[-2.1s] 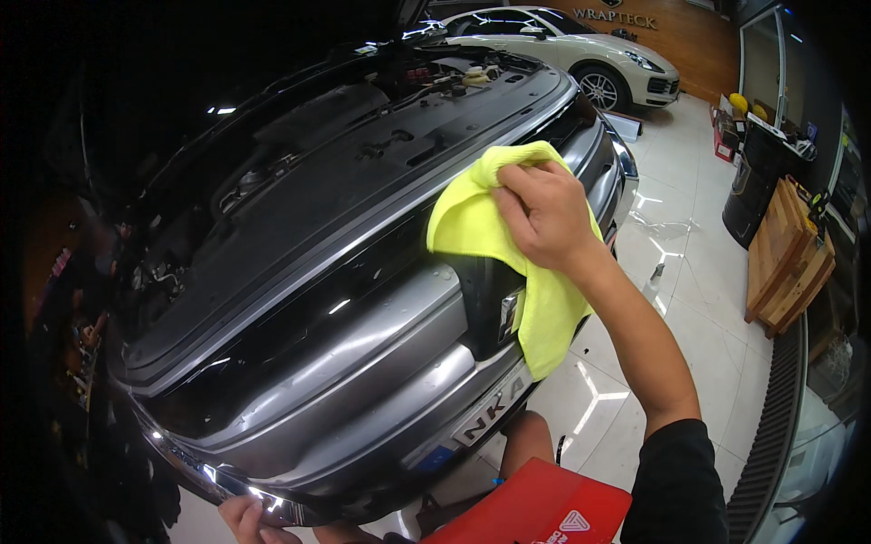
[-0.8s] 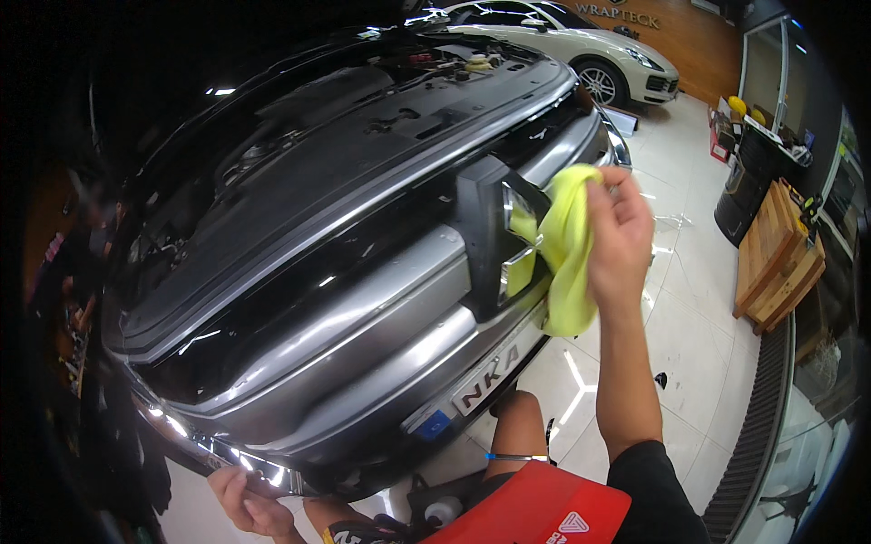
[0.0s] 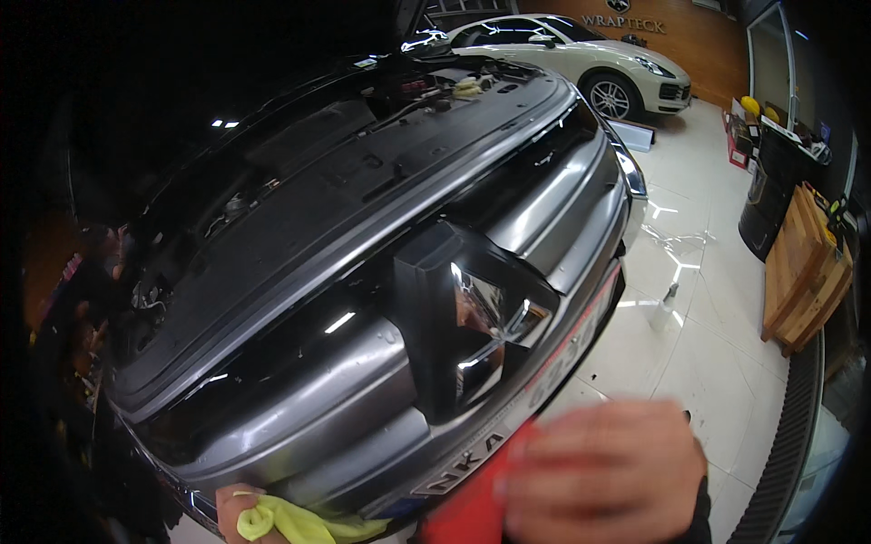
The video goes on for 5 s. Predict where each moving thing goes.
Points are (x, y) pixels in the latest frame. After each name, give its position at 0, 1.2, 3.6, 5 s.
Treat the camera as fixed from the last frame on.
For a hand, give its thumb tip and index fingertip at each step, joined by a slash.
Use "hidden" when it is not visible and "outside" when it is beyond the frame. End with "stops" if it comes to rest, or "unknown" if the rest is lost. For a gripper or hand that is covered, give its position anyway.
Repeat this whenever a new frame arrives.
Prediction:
yellow microfiber cloth: (302, 524) hidden (153, 324) (211, 252)
red plastic squeegee: (476, 503) (482, 168) (764, 303) (764, 303)
white spray bottle with black trigger: outside outside outside (502, 543)
slim craft knife with blue tip: hidden hidden (522, 504) (465, 474)
left hand: (263, 505)/(253, 493) (271, 508)/(253, 502) (183, 500)/(176, 454) outside/(542, 538)
right hand: (541, 516)/(512, 491) (474, 175)/(459, 154) (543, 518)/(539, 508) outside/(488, 540)

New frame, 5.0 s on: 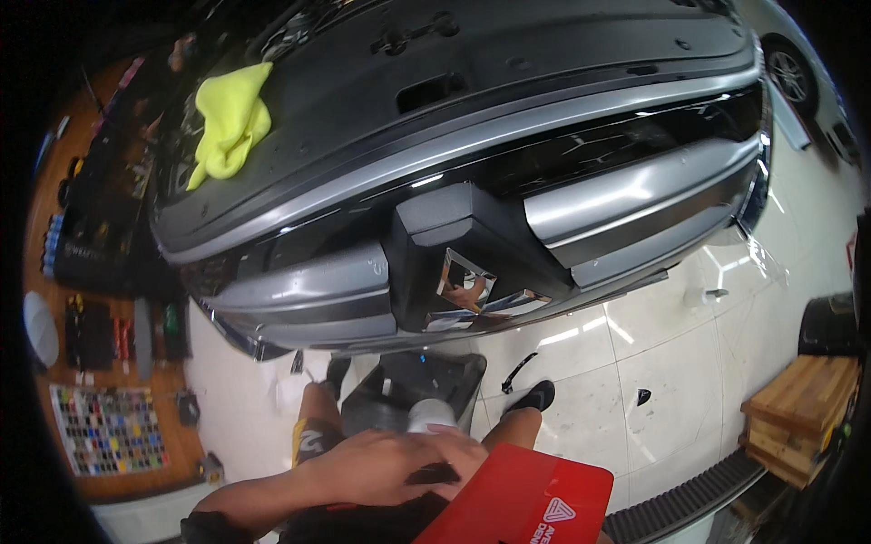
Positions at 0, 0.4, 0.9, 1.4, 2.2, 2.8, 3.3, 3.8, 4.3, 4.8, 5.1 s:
white spray bottle with black trigger: (431, 420) (562, 396) (543, 389) (592, 428) (715, 428) (645, 358) (628, 364) (630, 354) (618, 367) (622, 366) (624, 359)
left hand: (421, 487)/(439, 458) (509, 488)/(523, 445) (445, 268)/(419, 281) (428, 254)/(413, 277) (523, 289)/(518, 259) (452, 243)/(446, 228) (398, 249)/(444, 203) (379, 279)/(417, 223) (353, 302)/(399, 228) (368, 283)/(415, 208) (376, 287)/(410, 211)
right hand: (424, 475)/(409, 432) (527, 464)/(516, 407) (558, 425)/(569, 363) (580, 423)/(589, 373) (647, 394)/(632, 298) (625, 330)/(602, 301) (622, 339)/(598, 306) (615, 354)/(593, 324) (613, 358)/(594, 329) (617, 357)/(598, 331) (618, 353)/(598, 328)

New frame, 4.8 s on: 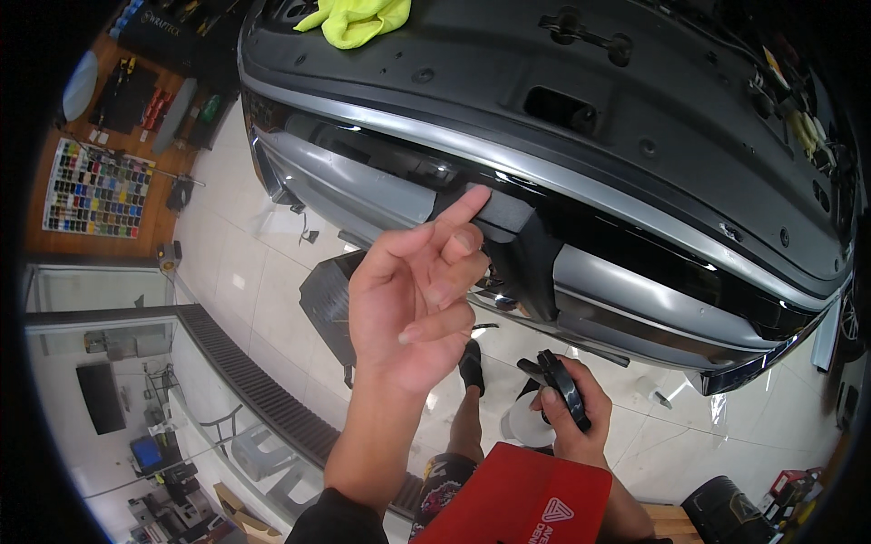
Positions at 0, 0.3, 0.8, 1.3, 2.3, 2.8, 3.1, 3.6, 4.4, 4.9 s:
white spray bottle with black trigger: (533, 413) (537, 412) (535, 405) (536, 398) (546, 421) (527, 410) (512, 397) (460, 389) (459, 403) (468, 401)
left hand: (415, 228)/(489, 190) (419, 233)/(484, 191) (434, 227)/(487, 192) (467, 216)/(503, 199) (518, 198)/(512, 200) (516, 194)/(514, 202) (522, 206)/(507, 199) (515, 190)/(520, 180) (476, 177)/(519, 172) (463, 174)/(506, 165)
right hand: (543, 394)/(547, 365) (547, 392)/(549, 363) (542, 386)/(546, 357) (544, 378)/(546, 350) (567, 378)/(570, 341) (532, 369)/(540, 333) (518, 357)/(527, 320) (477, 370)/(494, 340) (470, 386)/(486, 360) (481, 388)/(497, 363)

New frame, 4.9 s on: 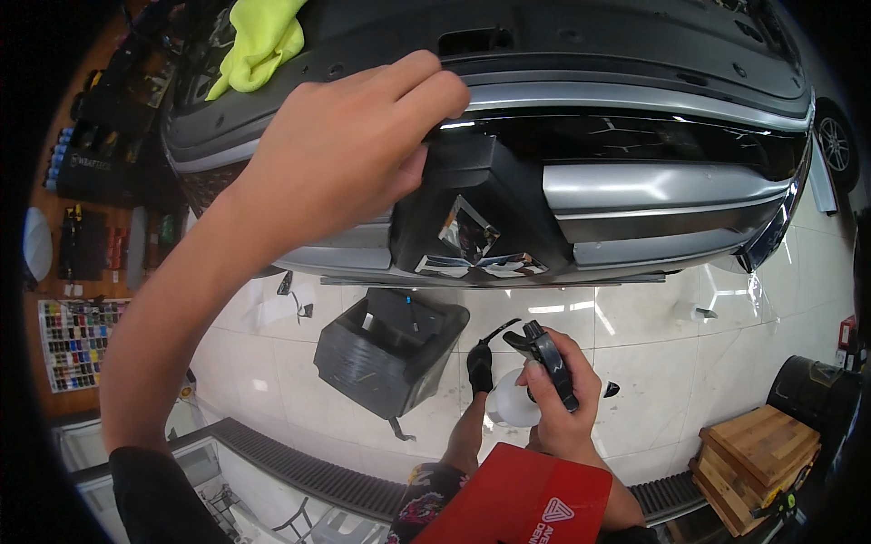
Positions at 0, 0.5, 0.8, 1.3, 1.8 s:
left hand: (408, 144)/(444, 109) (395, 158)/(420, 112) (398, 153)/(417, 103) (404, 148)/(438, 110) (429, 127)/(480, 81)

